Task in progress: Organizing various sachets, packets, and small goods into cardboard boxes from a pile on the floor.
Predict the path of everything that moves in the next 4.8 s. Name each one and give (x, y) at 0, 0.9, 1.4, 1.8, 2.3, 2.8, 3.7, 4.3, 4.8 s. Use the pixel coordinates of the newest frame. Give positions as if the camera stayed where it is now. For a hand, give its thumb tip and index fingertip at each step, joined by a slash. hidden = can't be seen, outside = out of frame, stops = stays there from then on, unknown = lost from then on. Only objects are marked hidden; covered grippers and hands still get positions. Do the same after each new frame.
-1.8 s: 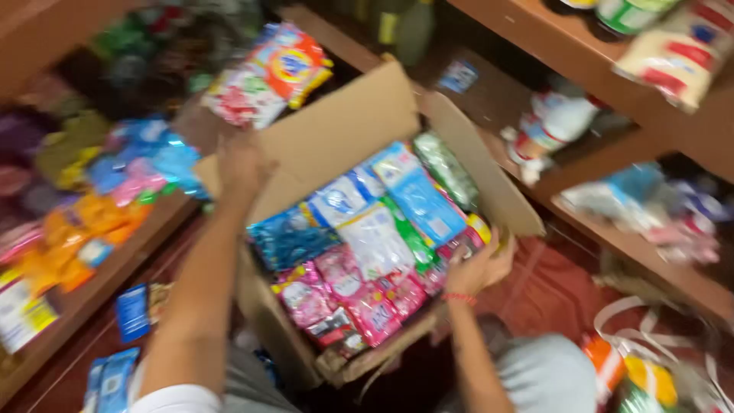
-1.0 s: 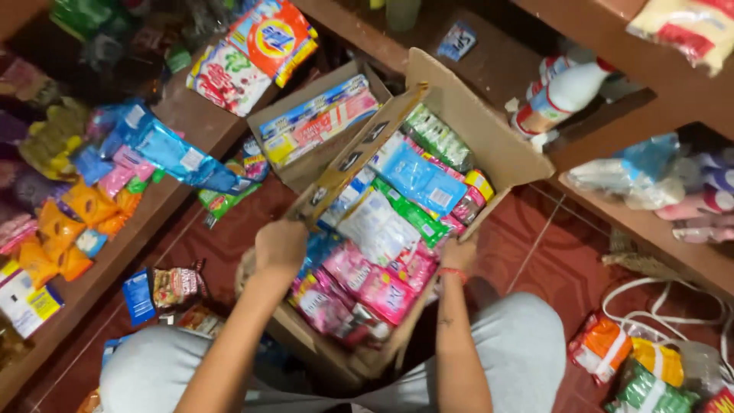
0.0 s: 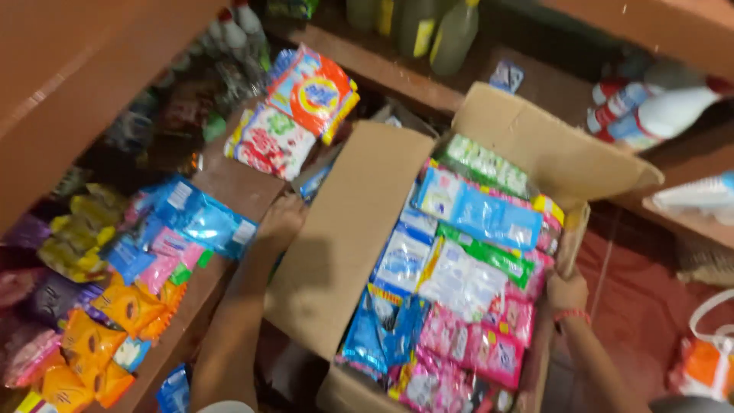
large open cardboard box of sachets: (453, 270) (449, 271) (446, 266) (441, 262) (441, 261) (436, 255) (455, 249) (437, 269) (437, 269)
small cardboard box of toothpaste sachets: (321, 172) (387, 116) (345, 127) (368, 121) (368, 121) hidden hidden hidden hidden
white Ariel detergent sachet bundle: (271, 142) (271, 142) (271, 142) (271, 142) (271, 142) (271, 142) (271, 142) (271, 142) (258, 158)
left hand: (301, 219)/(301, 215) (307, 167)/(306, 167) (298, 197)/(296, 203) (374, 271)/(340, 249) (382, 335)/(337, 336) (362, 334)/(333, 323) (395, 303)/(349, 277) (314, 271)/(312, 248) (266, 260)/(265, 245)
right hand: (551, 268)/(560, 262) (538, 257)/(548, 256) (550, 255)/(558, 250) (549, 252)/(551, 244) (549, 252)/(553, 231) (550, 252)/(569, 228) (545, 246)/(563, 245) (467, 262)/(465, 244) (267, 195)/(243, 167)

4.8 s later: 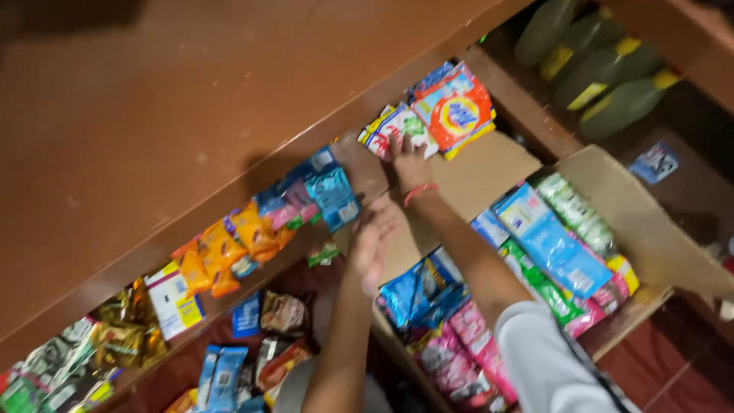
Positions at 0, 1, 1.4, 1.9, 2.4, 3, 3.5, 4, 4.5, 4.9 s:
white Ariel detergent sachet bundle: (397, 133) (534, 351) (641, 303) (660, 300) (665, 292) (671, 324) stops
orange Tide detergent sachet bundle: (455, 110) (455, 110) (455, 110) (455, 110) (455, 110) (455, 110) (455, 110) (466, 150) (530, 284) (598, 366)
left hand: (384, 214)/(385, 203) (550, 322)/(539, 321) (638, 295)/(636, 266) (611, 314)/(618, 280) (604, 305)/(614, 268) (562, 291)/(586, 253) (495, 194)/(491, 189) (469, 171)/(463, 166) (512, 276)/(517, 264) (572, 353)/(571, 331)
right hand: (398, 165)/(393, 136) (570, 352)/(582, 351) (672, 330)/(720, 324) (649, 285)/(664, 264) (645, 276)/(651, 255) (575, 297)/(599, 267) (552, 276)/(565, 246) (541, 278)/(532, 259) (596, 286)/(541, 267) (619, 371)/(637, 357)

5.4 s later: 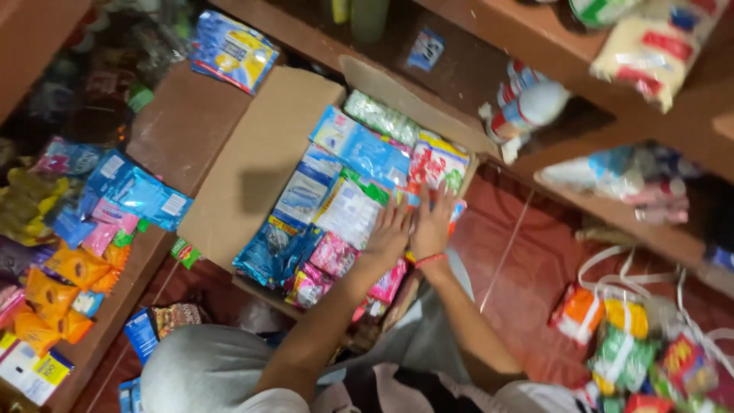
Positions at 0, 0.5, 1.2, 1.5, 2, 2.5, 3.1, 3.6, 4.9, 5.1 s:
orange Tide detergent sachet bundle: (434, 216) (411, 226) (331, 301) stops
blue and yellow Breeze sachet bundle: (234, 52) (234, 52) (234, 52) (229, 64) (223, 78) (257, 133) (339, 248) (385, 247) (358, 256) (318, 228)
long blue Downy sachet strip: (140, 193) (140, 193) (140, 193) (140, 193) (140, 193) (140, 193) (109, 178) (122, 216) (276, 232) (273, 232)
left hand: (402, 234)/(412, 204) (392, 243)/(403, 215) (221, 172)/(224, 169) (203, 168)/(206, 166) (208, 169)/(211, 170) (206, 177)/(208, 171) (160, 209)/(156, 194) (104, 234)/(91, 226) (168, 176)/(172, 165) (175, 210)/(164, 203)
right hand: (420, 211)/(427, 183) (403, 213)/(421, 189) (270, 124)/(264, 113) (239, 73)/(257, 55) (217, 71)/(247, 64) (272, 132)/(273, 132) (370, 250)/(363, 240) (409, 252)/(412, 229) (371, 267)/(386, 216) (405, 246)/(392, 217)

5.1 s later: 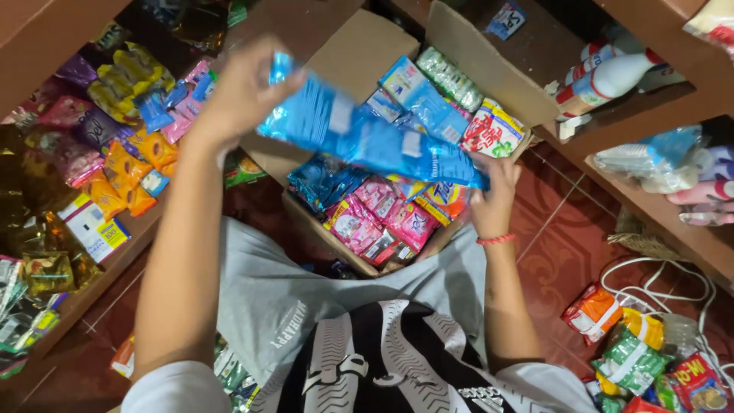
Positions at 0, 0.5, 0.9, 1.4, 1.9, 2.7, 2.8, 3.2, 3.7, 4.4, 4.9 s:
long blue Downy sachet strip: (369, 138) (408, 174) (386, 167) (369, 168) (369, 166) (352, 160) (360, 157) (344, 162) (344, 154) (347, 134) (339, 169)
left hand: (302, 86)/(290, 79) (346, 166)/(351, 140) (367, 183)/(378, 162) (368, 193)/(379, 171) (411, 168)/(396, 153) (399, 146)/(398, 146) (385, 134)/(383, 137) (306, 145)/(299, 140) (327, 176)/(317, 121) (291, 110)/(300, 82) (294, 148)/(294, 132)
right hand: (476, 187)/(474, 154) (474, 203)/(496, 190) (475, 178)/(482, 171) (423, 199)/(450, 163) (430, 202)/(424, 189) (417, 181)/(424, 171) (414, 180)/(421, 175) (396, 176)/(410, 168) (386, 143)/(381, 143) (405, 137)/(408, 133) (383, 184)/(390, 168)

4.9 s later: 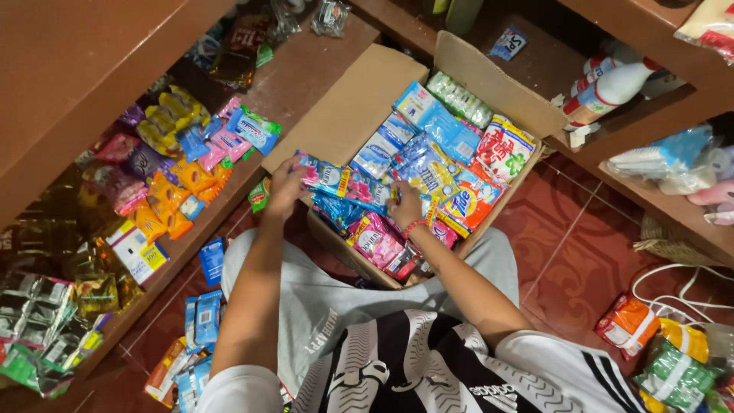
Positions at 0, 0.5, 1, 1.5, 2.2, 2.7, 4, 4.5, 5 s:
long blue Downy sachet strip: (346, 184) (375, 167) (348, 199) (387, 224) (393, 235) (378, 240) (359, 222) stops
yellow sachet bundle: (174, 118) (174, 118) (174, 118) (174, 118) (174, 118) (174, 118) hidden (187, 172) (133, 174)
left hand: (303, 168)/(303, 154) (354, 146)/(355, 127) (305, 171)/(301, 155) (351, 196)/(346, 180) (372, 212)/(357, 187) (403, 233)/(388, 205) (231, 175)/(225, 168) (172, 197)/(153, 187) (148, 199)/(186, 189)
right hand: (388, 200)/(394, 184) (386, 213)/(384, 196) (388, 226)/(395, 204) (417, 244)/(421, 216) (424, 243)/(414, 228) (402, 258)/(403, 224) (248, 166)/(243, 161) (174, 127)/(168, 115) (213, 141)/(201, 136)

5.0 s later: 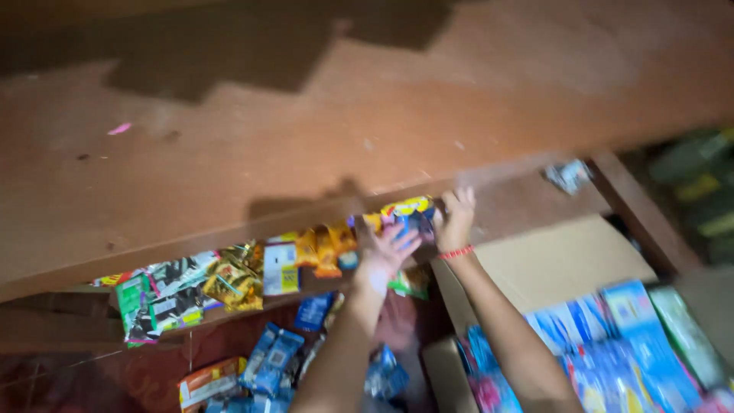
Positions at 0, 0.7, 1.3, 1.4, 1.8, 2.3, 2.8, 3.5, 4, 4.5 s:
yellow sachet bundle: (401, 211) (590, 346) (614, 369) (614, 369) (605, 393) (590, 389) (582, 404) hidden hidden (601, 403)
gold and red sachet pack: (577, 201) (577, 201) (577, 201) (577, 201) (577, 201) (577, 201) (577, 201) (464, 138) (506, 152) outside
left hand: (359, 217)/(382, 221) (561, 329)/(548, 296) (580, 394)/(583, 359) (580, 402)/(586, 373) outside/(595, 379) outside/(582, 378) (536, 323)/(546, 320) (448, 142)/(451, 145) (470, 163)/(471, 157) (558, 340)/(565, 339)
right hand: (438, 202)/(434, 194) (602, 363)/(609, 342) (624, 367)/(629, 357) (623, 372)/(630, 360) (605, 357)/(620, 342) (589, 356)/(603, 338) (591, 362)/(611, 347) (518, 274)/(518, 257) (527, 260)/(515, 248) (664, 335)/(670, 325)

